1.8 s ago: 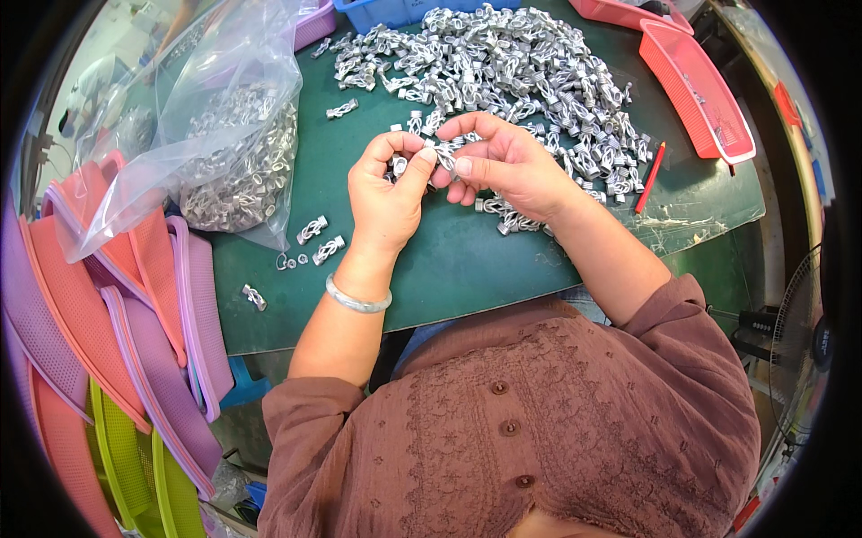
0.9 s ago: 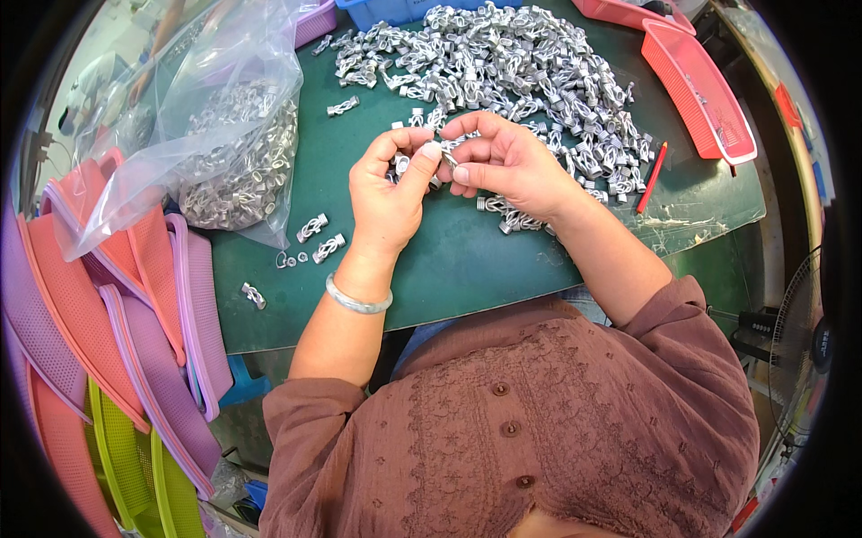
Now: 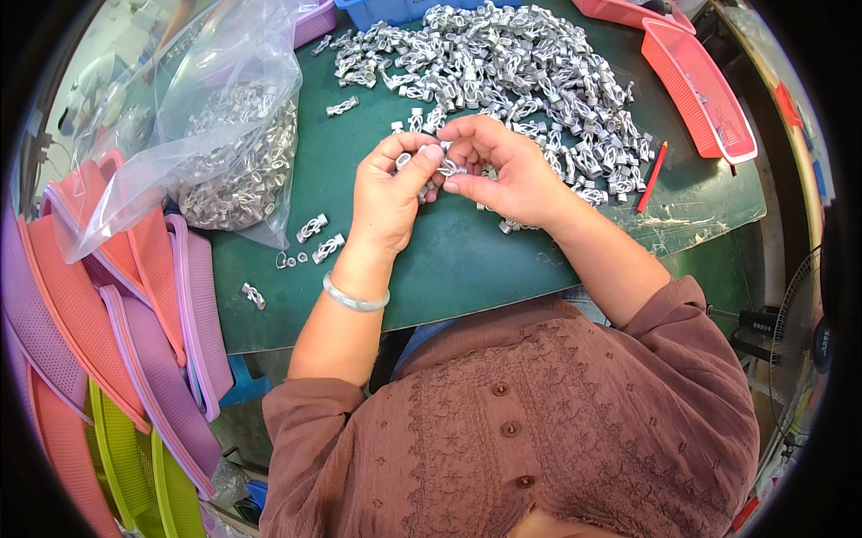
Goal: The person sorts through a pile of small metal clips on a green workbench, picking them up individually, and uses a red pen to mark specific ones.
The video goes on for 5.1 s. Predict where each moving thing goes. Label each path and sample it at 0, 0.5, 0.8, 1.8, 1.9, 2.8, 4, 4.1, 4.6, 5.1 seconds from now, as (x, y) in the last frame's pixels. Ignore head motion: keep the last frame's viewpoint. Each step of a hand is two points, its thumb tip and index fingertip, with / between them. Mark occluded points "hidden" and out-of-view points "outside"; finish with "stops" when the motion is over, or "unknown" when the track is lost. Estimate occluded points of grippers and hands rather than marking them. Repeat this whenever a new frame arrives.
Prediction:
bunch of silver metal clips: (404, 163) (382, 168) (383, 169) hidden hidden hidden hidden hidden hidden hidden
silver metal clip: (446, 164) (398, 145) (396, 153) hidden hidden hidden hidden hidden hidden hidden
silver metal clip: hidden (426, 162) (426, 162) (427, 155) (438, 148) (450, 143) (447, 159) (447, 159) (444, 148) (444, 152)
left hand: (428, 147)/(433, 142) (363, 127)/(376, 129) (366, 128)/(376, 121) (98, 37)/(96, 44) unknown
right hand: (453, 179)/(448, 139) (461, 188)/(451, 172) (457, 191)/(441, 172) (457, 176)/(444, 164) (459, 170)/(450, 158) (458, 156)/(453, 136) (468, 148)/(448, 141) (468, 149)/(448, 141) (462, 158)/(450, 131) (459, 171)/(452, 127)

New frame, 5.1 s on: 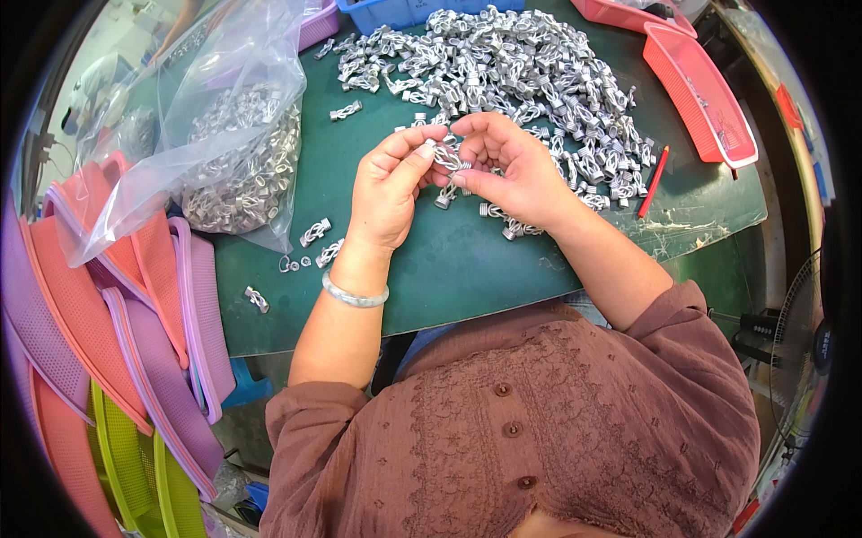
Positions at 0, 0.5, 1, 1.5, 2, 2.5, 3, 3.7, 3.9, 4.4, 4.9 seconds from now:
silver metal clip: (447, 157) (419, 149) (401, 179) (407, 175) (414, 171) (412, 173) hidden hidden hidden hidden (412, 186)
silver metal clip: (446, 195) (446, 195) (446, 195) (445, 179) (453, 149) (450, 154) (450, 166) (447, 161) (446, 157) (439, 152) (406, 168)
left hand: (426, 145)/(444, 131) (397, 134)/(412, 123) (403, 135)/(410, 130) (416, 140)/(424, 134) (450, 165)/(453, 144) (451, 167)/(449, 148) (436, 153)/(437, 155) (425, 142)/(427, 149) (423, 140)/(430, 142) (420, 141)/(431, 128) (393, 133)/(407, 129)
right hand: (462, 176)/(456, 133) (463, 179)/(452, 150) (460, 198)/(453, 191) (459, 181)/(451, 170) (464, 159)/(457, 142) (460, 164)/(452, 150) (470, 157)/(450, 135) (466, 160)/(444, 142) (465, 164)/(448, 140) (466, 161)/(461, 127) (472, 173)/(472, 156)

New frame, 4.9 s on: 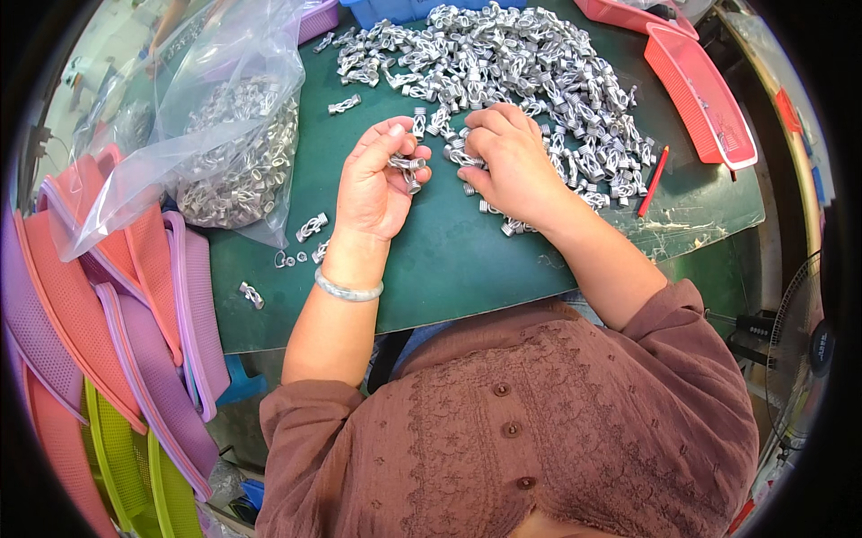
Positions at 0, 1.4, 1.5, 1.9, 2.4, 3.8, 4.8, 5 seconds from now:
silver metal clip: (465, 157) (442, 154) (442, 154) (443, 151) (451, 146) (451, 142) (404, 155) (410, 160)
left hand: (392, 128)/(407, 123) (432, 143)/(448, 138) (432, 143)/(449, 140) (434, 146)/(447, 151) (439, 147)/(449, 168) (426, 138)/(440, 134) (390, 134)/(409, 117) (394, 131)/(414, 121)
right hand: (471, 169)/(472, 151) (474, 162)/(455, 139) (475, 162)/(454, 137) (477, 159)/(459, 136) (476, 153)/(458, 134) (477, 144)/(469, 135) (477, 156)/(475, 138) (473, 173)/(475, 156)

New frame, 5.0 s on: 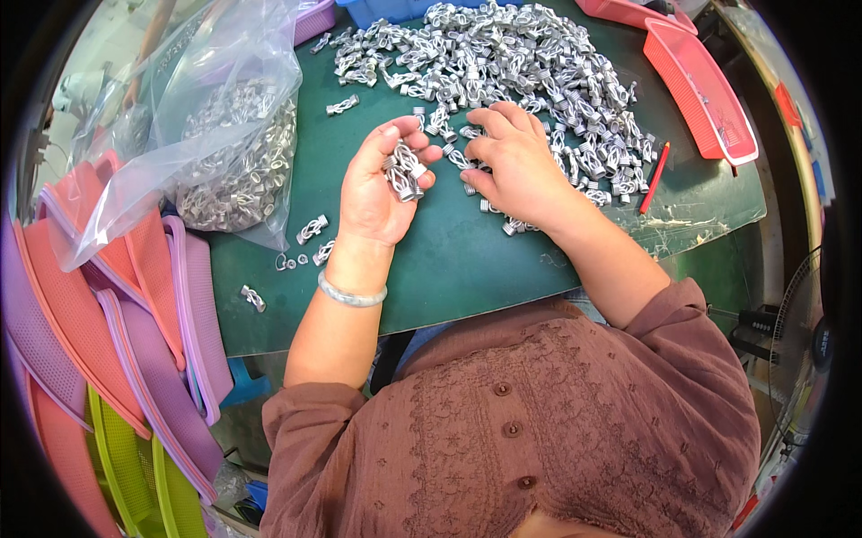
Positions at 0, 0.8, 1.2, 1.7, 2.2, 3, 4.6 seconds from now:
silver metal clip: (458, 159) (458, 169) (455, 177) (455, 135) (455, 148) (456, 153) (463, 143)
left hand: (393, 131)/(413, 121) (444, 151)/(440, 140) (443, 150)/(441, 138) (457, 160)/(447, 137) (460, 158)/(452, 146) (436, 141)/(445, 157) (467, 169)/(470, 182)
right hand: (473, 172)/(475, 155) (469, 178)/(476, 164) (470, 176)/(474, 167) (474, 140)/(475, 138) (469, 148)/(466, 141) (483, 137)/(462, 136) (486, 131)/(463, 119)

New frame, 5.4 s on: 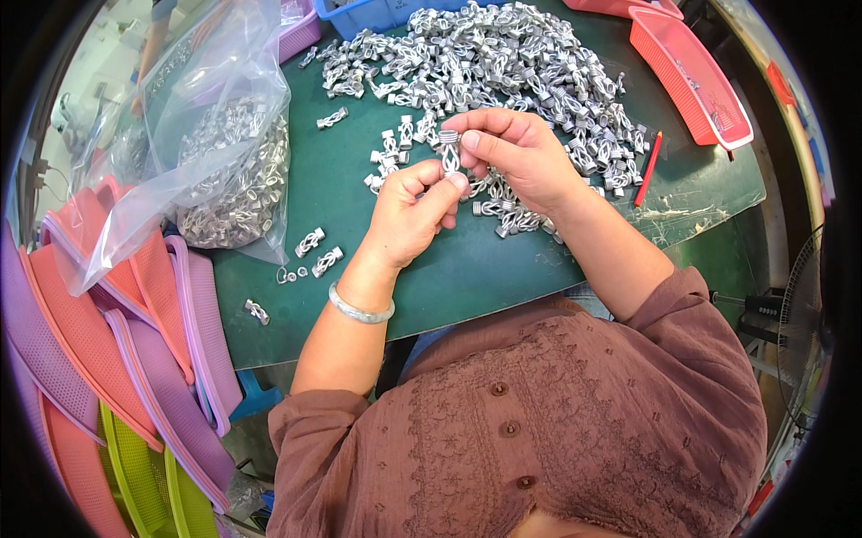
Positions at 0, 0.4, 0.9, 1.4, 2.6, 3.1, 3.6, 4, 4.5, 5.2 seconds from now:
silver metal clip: (450, 153) (451, 154) (451, 156) (451, 159) (457, 164) (462, 181) stops
right hand: (468, 139)/(446, 130) (468, 135)/(448, 131) (465, 136)/(447, 135) (463, 141)/(453, 144) (465, 156)/(442, 141) (460, 165)/(446, 148) (458, 163)/(446, 155) stops

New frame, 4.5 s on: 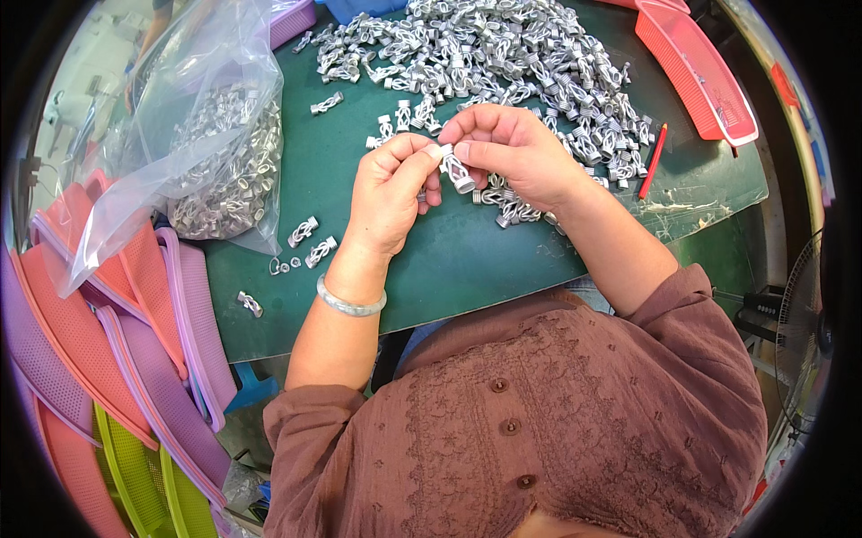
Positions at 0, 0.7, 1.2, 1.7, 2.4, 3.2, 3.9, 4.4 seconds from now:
silver metal clip: (457, 169) (457, 174) (466, 164) (453, 163) (444, 174) (465, 161) (435, 190) (440, 199)
left hand: (433, 149)/(441, 157) (435, 149)/(442, 158) (298, 79)/(300, 79) (359, 244)/(390, 91) (613, 393)/(639, 363) (647, 326)/(651, 306) (439, 208)/(445, 213) (445, 217)/(450, 226)
right hand: (457, 149)/(444, 144) (454, 151)/(445, 144) (460, 145)/(452, 137) (453, 149)/(443, 139) (438, 160)/(429, 151) (457, 147)/(446, 136) (444, 173)/(431, 165) (444, 183)/(434, 177)

